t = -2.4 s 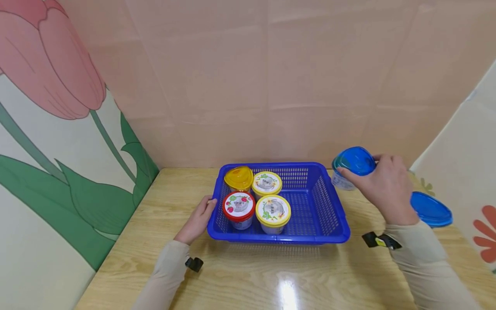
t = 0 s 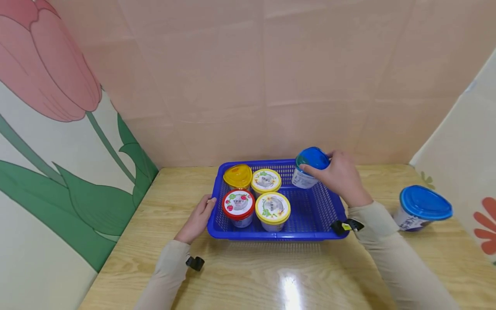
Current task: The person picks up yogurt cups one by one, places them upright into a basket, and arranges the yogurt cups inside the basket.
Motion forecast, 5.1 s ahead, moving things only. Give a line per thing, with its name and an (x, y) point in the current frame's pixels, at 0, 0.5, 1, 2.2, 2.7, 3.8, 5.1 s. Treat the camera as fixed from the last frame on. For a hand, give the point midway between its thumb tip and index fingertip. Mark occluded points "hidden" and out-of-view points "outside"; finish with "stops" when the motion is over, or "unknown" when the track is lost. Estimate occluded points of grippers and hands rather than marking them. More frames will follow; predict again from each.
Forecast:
small yogurt cup with blue lid and green rim: (309, 167) (304, 172) (301, 181) stops
right hand: (325, 163) (318, 167) (313, 173) (311, 177) (310, 178) (327, 175) (393, 184)

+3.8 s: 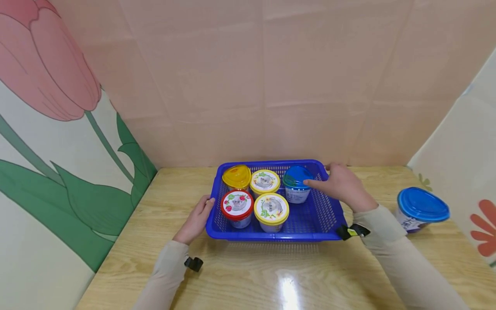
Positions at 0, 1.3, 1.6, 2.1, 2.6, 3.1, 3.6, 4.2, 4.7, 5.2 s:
right hand: (326, 176) (391, 186) (405, 192) (426, 199) (438, 207) stops

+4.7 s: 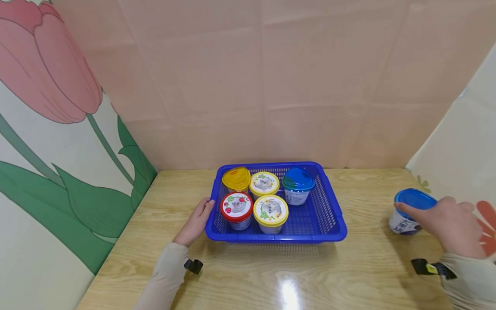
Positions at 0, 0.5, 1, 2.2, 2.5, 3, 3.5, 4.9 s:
large white yogurt cup with blue lid: (413, 211) (412, 210) (409, 208) (402, 206) (400, 204) (397, 202) (392, 198) (379, 189)
right hand: (436, 209) (435, 209) (433, 207) (425, 205) (423, 204) (419, 202) (414, 197) (398, 187)

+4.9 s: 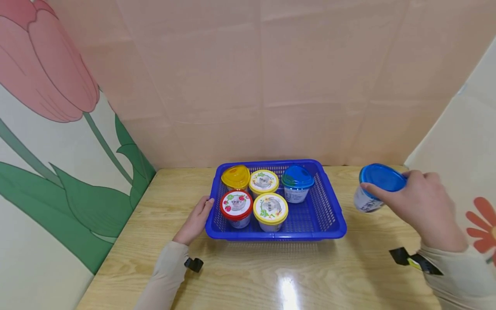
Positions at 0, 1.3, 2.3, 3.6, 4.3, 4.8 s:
large white yogurt cup with blue lid: (378, 187) (358, 183) (338, 186) (319, 198) (314, 201) (314, 201)
right hand: (397, 184) (376, 179) (353, 178) (332, 184) (326, 188) (325, 189)

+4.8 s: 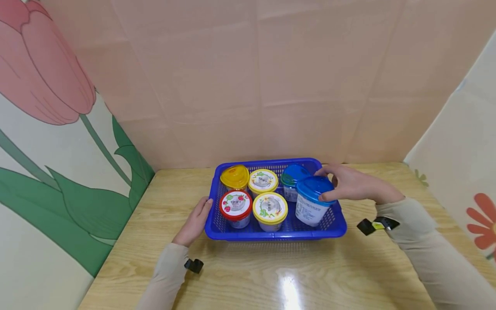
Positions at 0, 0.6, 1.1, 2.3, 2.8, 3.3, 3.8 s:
large white yogurt cup with blue lid: (314, 200) (312, 202) (310, 204) (306, 209) stops
right hand: (325, 187) (323, 189) (322, 192) (316, 200) stops

